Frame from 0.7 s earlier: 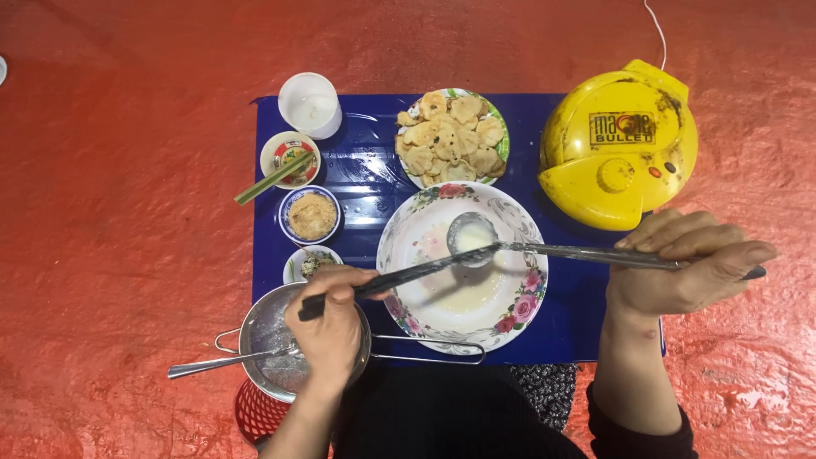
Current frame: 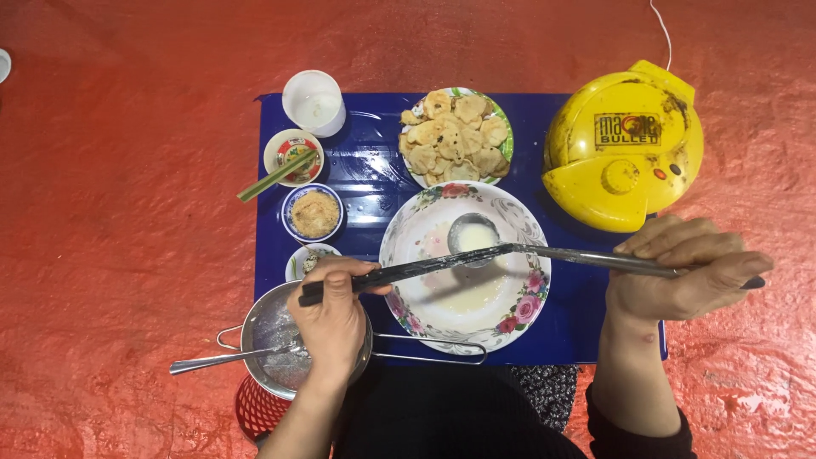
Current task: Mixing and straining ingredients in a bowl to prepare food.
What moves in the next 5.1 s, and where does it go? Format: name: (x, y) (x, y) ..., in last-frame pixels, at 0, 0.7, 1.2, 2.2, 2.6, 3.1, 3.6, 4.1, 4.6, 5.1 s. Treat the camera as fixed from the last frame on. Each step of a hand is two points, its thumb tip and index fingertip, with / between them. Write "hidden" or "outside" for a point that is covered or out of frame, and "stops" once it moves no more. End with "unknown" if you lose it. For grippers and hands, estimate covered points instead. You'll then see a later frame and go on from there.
metal ladle: (581, 256) (578, 264) (576, 265) (580, 257) (578, 261) (577, 265) (549, 276) (546, 285) (558, 289) (488, 247)
pair of black chopsticks: (405, 270) (397, 259) (407, 260) (446, 327) (443, 322) (443, 323) (416, 306) (416, 307) (411, 309) (385, 314)
left hand: (336, 272)/(366, 266) (324, 248)/(355, 253) (336, 246)/(367, 254) (467, 354)/(456, 336) (467, 351)/(454, 337) (454, 347)/(449, 330) (419, 309)/(424, 308) (418, 307)/(422, 308) (424, 315)/(426, 311) (396, 314)/(402, 313)
right hand: (758, 269)/(673, 264) (747, 305)/(659, 280) (740, 310)/(654, 284) (752, 254)/(679, 261) (741, 275)/(665, 273) (734, 279)/(660, 278) (625, 298)/(607, 306) (649, 376)/(592, 330) (644, 272)/(607, 289) (464, 186)/(484, 204)

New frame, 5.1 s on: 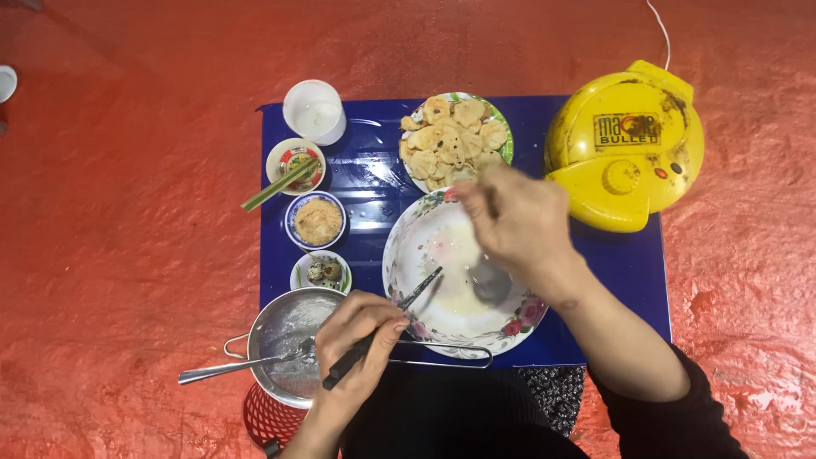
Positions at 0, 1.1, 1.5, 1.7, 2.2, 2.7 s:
metal ladle: (490, 249) (547, 277) stops
pair of black chopsticks: (389, 319) (399, 349) (397, 283) (402, 269) (419, 271) (418, 268)
left hand: (399, 319)/(406, 318) (405, 377)/(406, 361) (387, 263)/(398, 280) (384, 243)/(394, 250) (368, 226)/(374, 234) (103, 421)/(127, 401)
right hand: (464, 189)/(484, 206) (678, 297)/(665, 287) (721, 323)/(721, 309) (722, 337)/(718, 325) (503, 340)/(501, 325) (423, 378)/(414, 341)

